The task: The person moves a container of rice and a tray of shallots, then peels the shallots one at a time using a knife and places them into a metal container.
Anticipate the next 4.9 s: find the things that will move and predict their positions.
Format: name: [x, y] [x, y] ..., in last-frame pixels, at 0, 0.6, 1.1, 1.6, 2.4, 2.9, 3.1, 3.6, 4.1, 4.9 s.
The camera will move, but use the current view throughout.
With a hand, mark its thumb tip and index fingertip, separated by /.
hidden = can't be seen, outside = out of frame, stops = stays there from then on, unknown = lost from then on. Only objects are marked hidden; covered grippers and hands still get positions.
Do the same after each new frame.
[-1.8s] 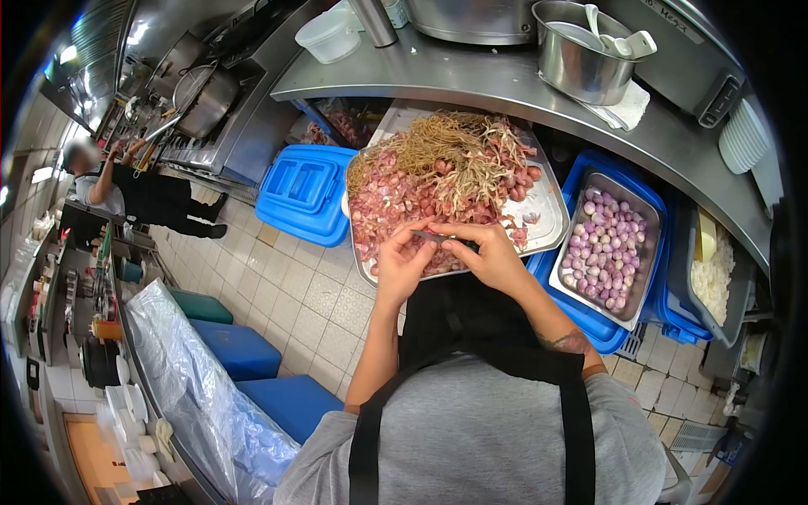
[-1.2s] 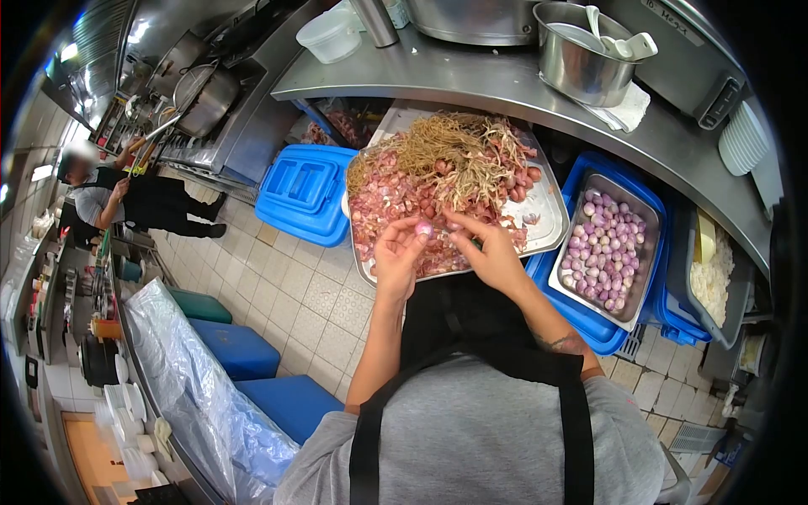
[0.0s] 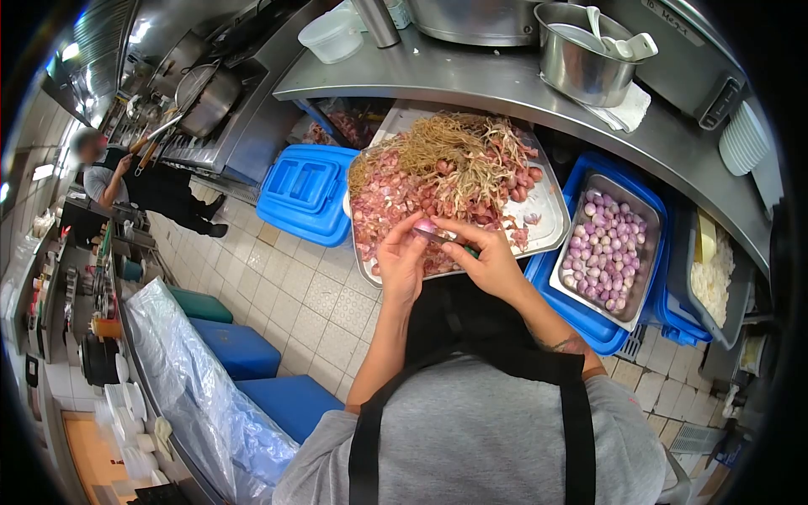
small green-handled paring knife: [451, 244] [471, 224] [452, 237] [462, 235] [472, 229] [448, 239] [462, 243] [456, 240] [468, 225] [468, 244]
left hand: [423, 234]/[419, 213] [430, 237]/[420, 212] [428, 238]/[417, 218] [427, 237]/[421, 216] [428, 235]/[422, 213] [428, 242]/[418, 223] [431, 243]/[424, 222] [423, 237]/[419, 214] [427, 238]/[425, 217] [439, 241]/[435, 218]
right hand: [449, 245]/[440, 221] [463, 219]/[454, 205] [447, 244]/[439, 222] [459, 233]/[449, 215] [466, 220]/[455, 207] [448, 242]/[438, 220] [456, 230]/[441, 221] [447, 246]/[437, 223] [463, 221]/[454, 208] [461, 232]/[445, 225]

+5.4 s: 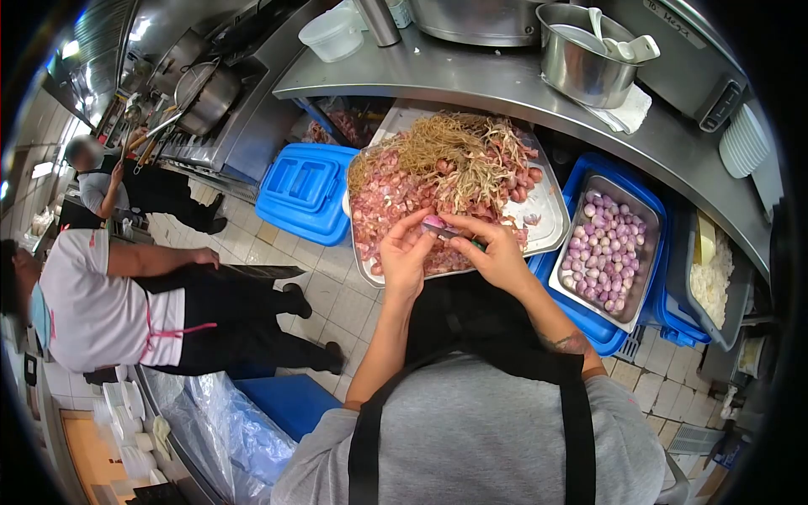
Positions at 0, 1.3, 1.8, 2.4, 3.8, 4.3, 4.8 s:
small green-handled paring knife: [457, 236] [472, 233] [459, 240] hidden hidden hidden [477, 247]
pink-purple shallot: [432, 225] [439, 237] [433, 229] [469, 235] hidden hidden hidden
left hand: [433, 232]/[425, 210] [442, 250]/[437, 220] [435, 242]/[428, 215] [471, 246]/[469, 220] [484, 217]/[474, 202] [458, 217]/[454, 198] [444, 220]/[435, 204]
right hand: [457, 241]/[448, 217] [467, 223]/[454, 213] [456, 247]/[448, 225] [475, 229]/[472, 217] [531, 214]/[530, 201] [511, 225]/[509, 215] [456, 216]/[453, 227]

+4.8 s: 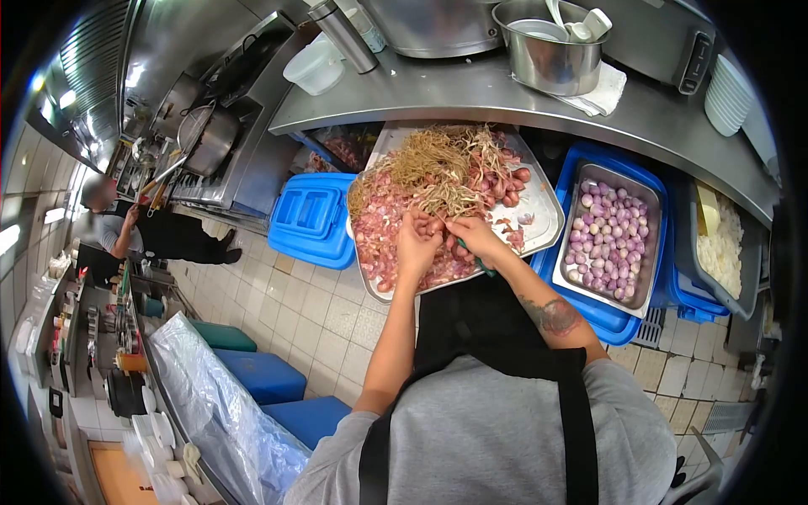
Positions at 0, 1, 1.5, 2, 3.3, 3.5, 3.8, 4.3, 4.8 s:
small green-handled paring knife: [472, 254] [477, 247] [437, 237] [432, 240] [465, 228] [460, 229] [443, 239] [464, 226] [445, 242]
pale shallot: [431, 226] [409, 225] [417, 226] [413, 228] [429, 229] [423, 230] stops
left hand: [438, 232]/[428, 218] [407, 227]/[409, 223] [407, 230]/[410, 217] [414, 237]/[403, 227] [435, 239]/[426, 216] [430, 238]/[421, 217] stops
right hand: [448, 226]/[447, 237] [450, 222]/[446, 227] [438, 241]/[432, 218] [432, 243]/[424, 222] [453, 218]/[446, 211] [449, 233]/[443, 214] [442, 242]/[432, 221] [456, 229]/[446, 211] [448, 249]/[434, 230]

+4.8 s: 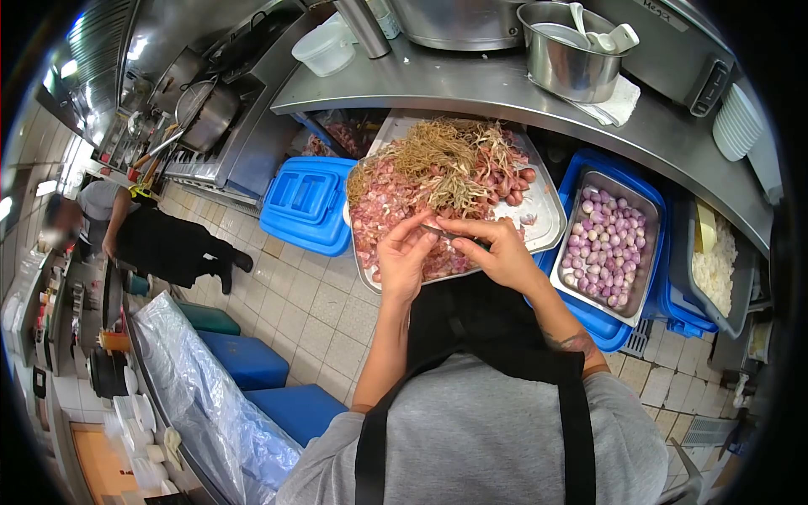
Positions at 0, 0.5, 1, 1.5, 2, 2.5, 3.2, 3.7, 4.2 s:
small green-handled paring knife: [454, 236] [470, 222] [448, 231] [459, 230] [473, 232] [454, 238] [472, 223] [446, 234] [465, 224]
right hand: [457, 243]/[444, 223] [463, 219]/[454, 206] [451, 236]/[440, 212] [455, 232]/[444, 210] [465, 218]/[450, 210] [453, 244]/[442, 215] [464, 215]/[454, 204] [450, 241]/[439, 218] [461, 220]/[451, 206]

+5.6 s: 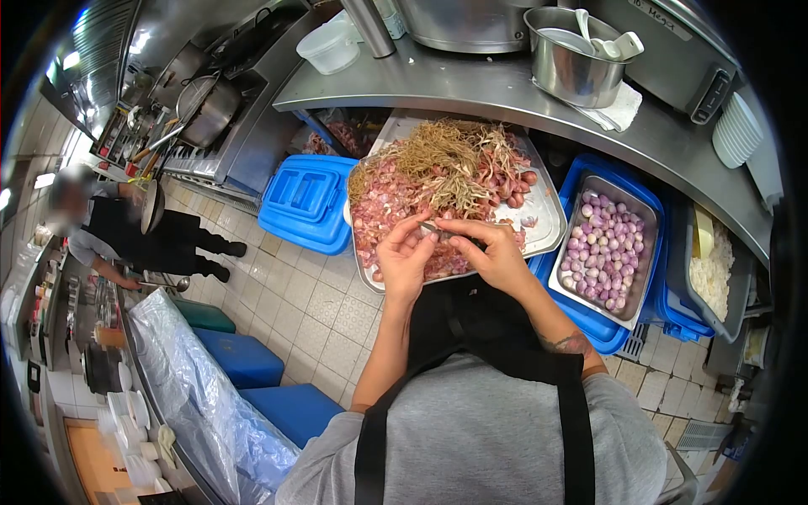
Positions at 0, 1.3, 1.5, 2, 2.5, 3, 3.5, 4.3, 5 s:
small green-handled paring knife: [453, 235] [460, 232] [463, 236] [465, 236] [474, 233] [454, 233] [472, 234] [460, 231] [477, 220]
right hand: [456, 243]/[444, 222] [457, 232]/[443, 215] [458, 230]/[445, 211] [459, 233]/[444, 214] [468, 217]/[455, 203] [459, 243]/[447, 219] [466, 220]/[451, 209] [459, 238]/[447, 221] [471, 223]/[462, 204]

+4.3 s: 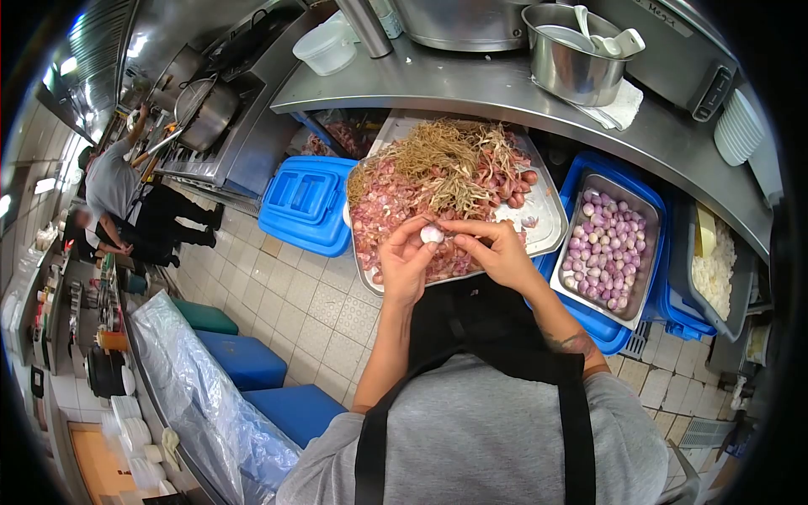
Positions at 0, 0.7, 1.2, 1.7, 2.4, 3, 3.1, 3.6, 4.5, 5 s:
small green-handled paring knife: [458, 235] [476, 223] [455, 246] [476, 224] [476, 225] [473, 226] [472, 229] [463, 238] [448, 245] [460, 237]
left hand: [434, 244]/[426, 219] [438, 246]/[430, 213] [437, 246]/[429, 217] [427, 237]/[421, 212] [426, 234]/[433, 218] [411, 225]/[429, 221] [411, 225]/[427, 220] [420, 238]/[423, 210] [427, 249]/[426, 223] [434, 245]/[430, 217]
right hand: [458, 242]/[445, 224] [471, 226]/[461, 207] [458, 252]/[445, 227] [470, 223]/[460, 206] [471, 229]/[462, 214] [470, 231]/[459, 208] [471, 233]/[459, 212] [462, 244]/[448, 218] [454, 255]/[438, 235] [457, 237]/[442, 227]

